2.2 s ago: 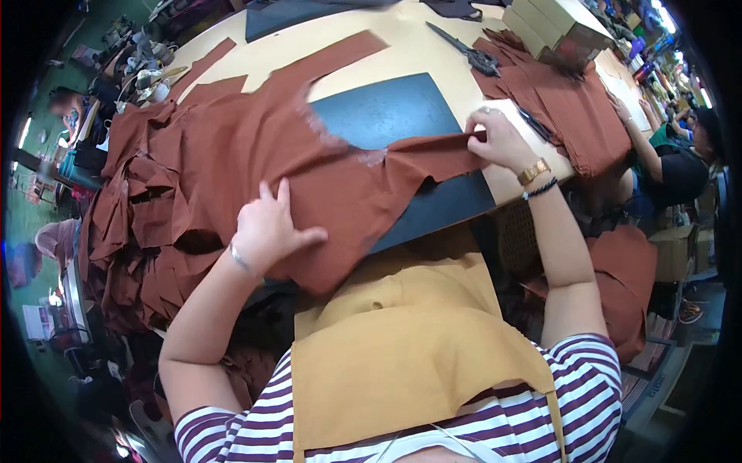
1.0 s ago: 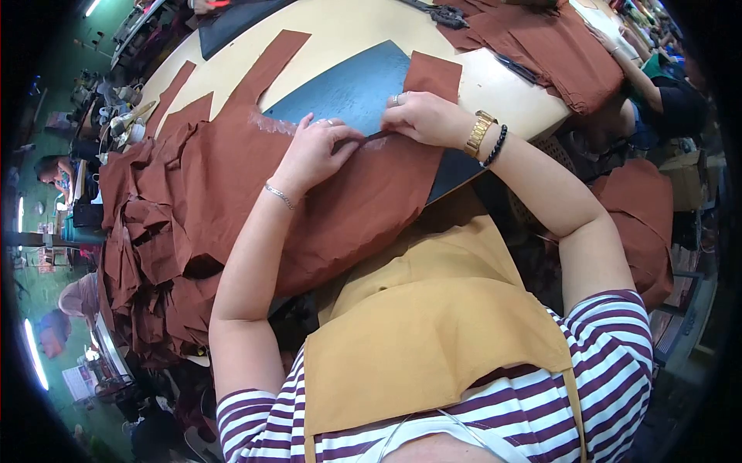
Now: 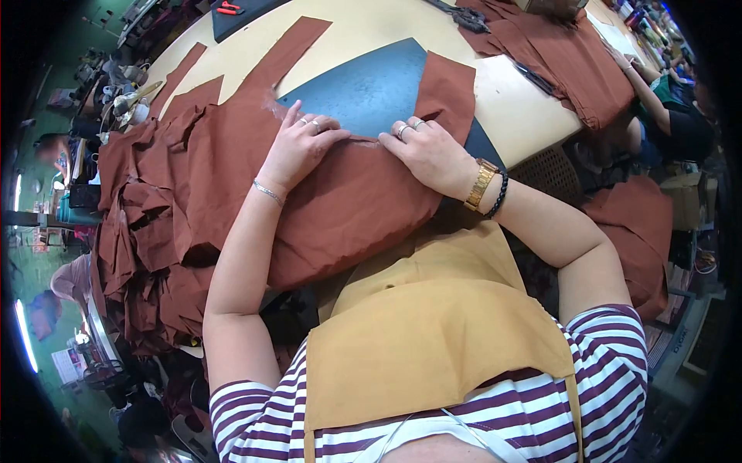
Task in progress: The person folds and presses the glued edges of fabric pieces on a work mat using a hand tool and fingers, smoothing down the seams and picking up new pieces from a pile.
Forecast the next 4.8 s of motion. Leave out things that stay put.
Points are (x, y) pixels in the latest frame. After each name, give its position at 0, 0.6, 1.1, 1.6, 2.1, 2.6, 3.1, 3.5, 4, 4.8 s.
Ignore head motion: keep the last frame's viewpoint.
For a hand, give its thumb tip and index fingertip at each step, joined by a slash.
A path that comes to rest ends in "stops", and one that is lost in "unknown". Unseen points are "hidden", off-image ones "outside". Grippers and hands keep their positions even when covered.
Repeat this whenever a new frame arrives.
rust-brown fabric piece: (325, 194) (324, 195) (323, 191) (385, 161) (387, 172) (392, 180) (389, 182) (387, 174) (385, 197) (401, 151)
left hand: (331, 136)/(343, 133) (328, 133)/(338, 129) (285, 138)/(271, 120) (358, 209)/(329, 160) (345, 138)/(335, 117) (334, 159)/(335, 147) (327, 171)/(330, 157) (329, 170)/(331, 158) (317, 185)/(316, 178) (301, 199)/(302, 194)
right hand: (402, 151)/(388, 138) (387, 147)/(356, 130) (421, 170)/(421, 157) (403, 64)/(393, 52) (380, 107)/(366, 95) (386, 112)/(363, 103) (380, 121)/(353, 113) (390, 116)/(356, 110) (361, 161)/(338, 152) (352, 184)/(330, 170)

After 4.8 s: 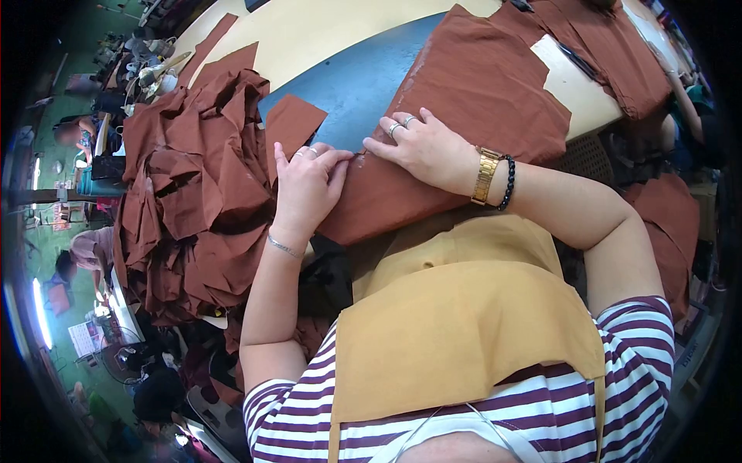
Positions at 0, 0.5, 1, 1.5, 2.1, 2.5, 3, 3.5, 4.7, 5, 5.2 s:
rust-brown fabric piece: (446, 122) (446, 120) (446, 116) (449, 120) (405, 171) (321, 235) (251, 410) (295, 362) hidden hidden hidden
rust-brown fabric piece: hidden hidden hidden hidden hidden hidden hidden hidden (221, 106) (309, 98) (372, 81)
left hand: (344, 163)/(345, 158) (327, 168)/(337, 161) (317, 170)/(325, 164) (311, 168)/(317, 165) (323, 220)/(293, 224) (190, 281)/(198, 262) outside (229, 330)/(216, 334) (219, 112)/(214, 115) (404, 109)/(397, 71) (401, 139)/(388, 88)
right hand: (399, 150)/(376, 134) (392, 156)/(363, 144) (387, 155)/(355, 149) (373, 153)/(339, 153) (409, 153)/(396, 128) (383, 151)/(362, 127) (402, 117)/(391, 104) (403, 119)/(391, 106) (405, 117)/(400, 104) (476, 43)/(422, 40) (464, 50)/(460, 48)

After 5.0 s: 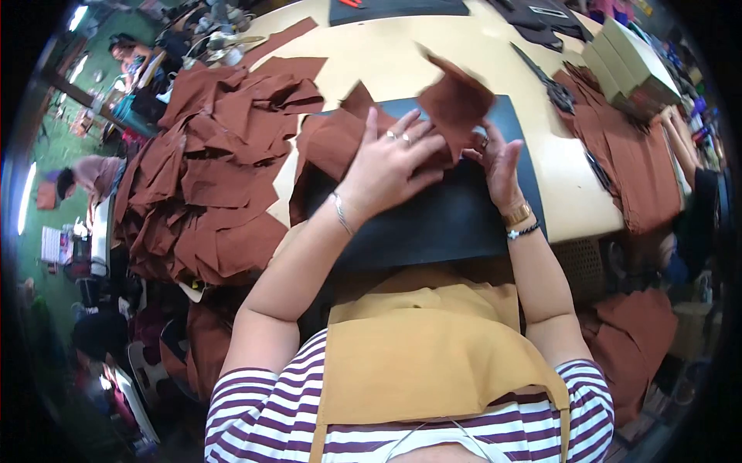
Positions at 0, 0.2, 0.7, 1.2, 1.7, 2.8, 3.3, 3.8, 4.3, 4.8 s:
rust-brown fabric piece: (359, 133) (415, 139) (434, 128) (482, 139) (423, 117) (456, 192) (463, 144) (537, 8) (441, 152) (413, 157)
left hand: (434, 173)/(440, 140) (422, 197)/(427, 151) (373, 159)/(362, 134) (247, 124)/(254, 116) (251, 87)/(260, 101) (456, 119)/(460, 136) (399, 90)/(414, 100) outside (346, 169)/(345, 122) (313, 165)/(327, 158)
right hand: (513, 136)/(469, 117) (501, 138)/(498, 134) (543, 131)/(539, 134) (607, 147)/(606, 147) (609, 127)/(604, 125) (547, 155)/(540, 151) (589, 153)/(584, 153) (680, 129)/(680, 105) (530, 248)/(517, 249) (526, 227)/(517, 223)

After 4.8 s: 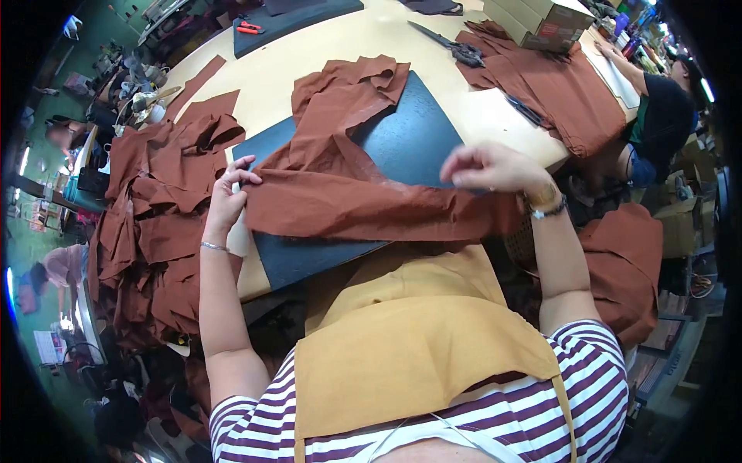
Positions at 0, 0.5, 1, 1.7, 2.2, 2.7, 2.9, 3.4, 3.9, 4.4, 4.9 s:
rust-brown fabric piece: (336, 156) (325, 132) (356, 136) (334, 131) (347, 111) (343, 115) (340, 110) (307, 107) (295, 113) (307, 102) (308, 104)
small black thread snips: (525, 111) (525, 111) (525, 111) hidden hidden hidden hidden hidden (532, 108) (358, 159) (346, 152)
left hand: (248, 193)/(258, 182) (351, 211)/(314, 157) (330, 210)/(299, 148) (296, 117)/(274, 114) (316, 96)/(309, 93) (279, 97)/(258, 89) (304, 120)/(281, 91) (268, 186)/(224, 154) (242, 189)/(240, 185) (292, 178)/(293, 167) (292, 179)/(289, 163)
right hand: (458, 183)/(448, 182) (381, 60)/(386, 53) (522, 60)/(550, 58) (346, 113)/(357, 85) unknown

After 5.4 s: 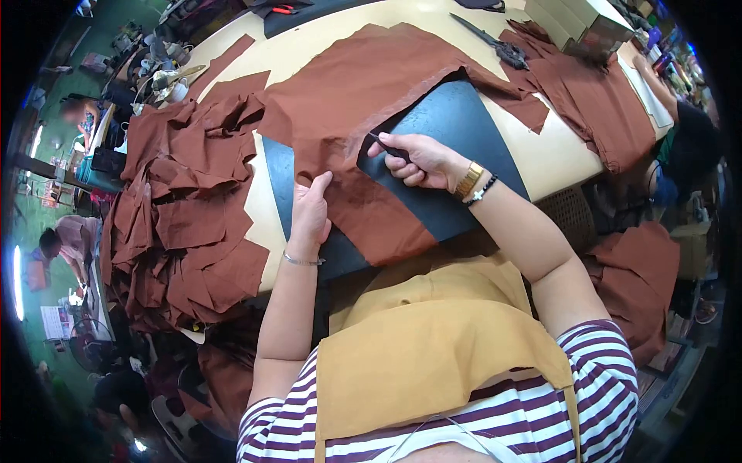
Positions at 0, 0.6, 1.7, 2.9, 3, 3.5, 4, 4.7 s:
rust-brown fabric piece: (348, 90) (353, 92) (347, 110) (340, 113) (338, 115) (340, 113) (342, 111) (342, 107)
small black thread snips: (391, 148) (395, 154) (478, 140) (439, 137) (436, 136) (438, 136) (445, 146) (438, 140)
left hand: (329, 171)/(324, 155) (328, 177)/(320, 158) (397, 137)/(392, 130) (391, 129)/(390, 126) (390, 129)/(390, 126) (392, 130)/(390, 127) (394, 140)/(390, 137) (391, 135)/(383, 135)
right hand: (380, 135)/(372, 154) (380, 139)/(373, 159) (472, 113)/(456, 129) (438, 120)/(423, 132) (434, 121)/(421, 134) (436, 118)/(419, 132) (438, 128)/(421, 142) (426, 119)/(412, 133)

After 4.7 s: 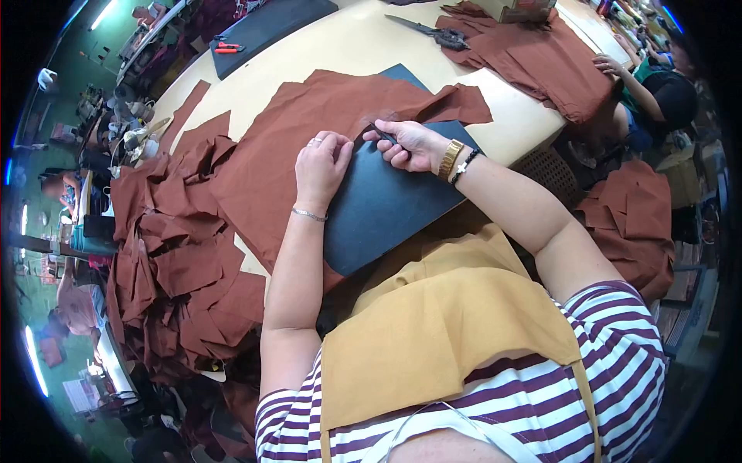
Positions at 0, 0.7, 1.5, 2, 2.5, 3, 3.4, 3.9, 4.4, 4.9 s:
rust-brown fabric piece: (299, 130) (294, 132) (305, 229) (336, 207) (341, 205) (342, 208) (331, 206) (333, 206) (343, 202) (398, 194)
small black thread snips: (386, 137) (505, 87) stops
left hand: (350, 143)/(342, 146) (330, 177)/(309, 131) (337, 233)/(307, 189) (392, 154)/(371, 142) (359, 148)/(365, 143) (348, 151)/(365, 146) (327, 147)/(339, 142) (325, 145)/(337, 140) (292, 172)/(273, 158) (379, 226)/(355, 185)
right hand: (379, 121)/(368, 137) (464, 85)/(468, 70) (447, 121)/(441, 108) (405, 115)/(382, 110) (403, 136)/(394, 135) (401, 149)/(385, 137) (393, 155)/(379, 145) (374, 151)/(355, 142) (431, 133)/(431, 123) (401, 115)/(397, 101)

